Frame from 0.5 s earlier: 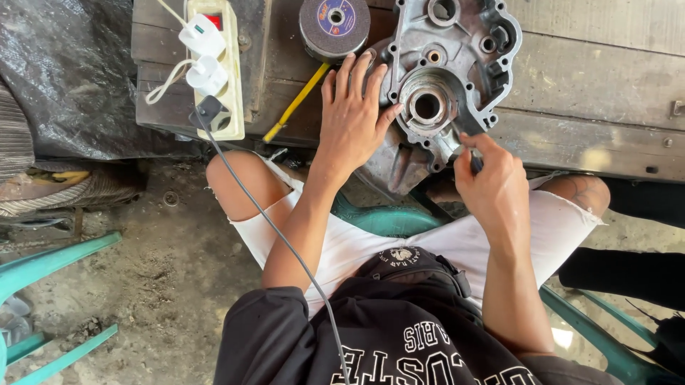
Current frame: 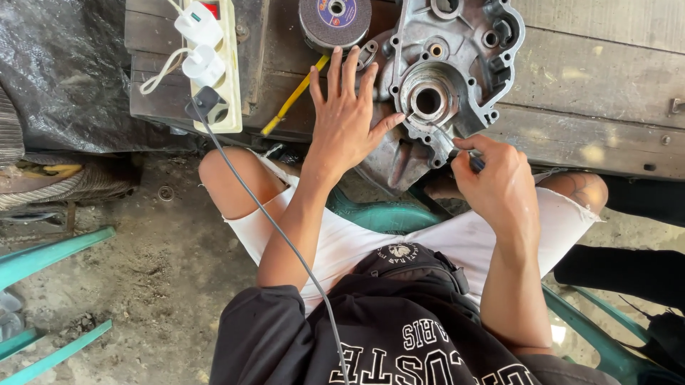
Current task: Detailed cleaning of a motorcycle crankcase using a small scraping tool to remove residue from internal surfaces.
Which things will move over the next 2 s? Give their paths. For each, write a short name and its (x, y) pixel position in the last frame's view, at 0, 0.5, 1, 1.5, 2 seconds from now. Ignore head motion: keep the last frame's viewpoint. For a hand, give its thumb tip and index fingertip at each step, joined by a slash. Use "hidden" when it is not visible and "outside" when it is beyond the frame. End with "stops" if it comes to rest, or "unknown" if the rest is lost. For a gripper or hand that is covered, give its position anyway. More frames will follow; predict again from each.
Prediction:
small dark-handled scraping tool: (458, 149) (451, 143) (464, 134) (448, 139) (455, 132)
right hand: (466, 158)/(455, 151) (455, 152)/(439, 143) (469, 138)/(456, 124) (451, 144)/(437, 134) (458, 137)/(446, 124)

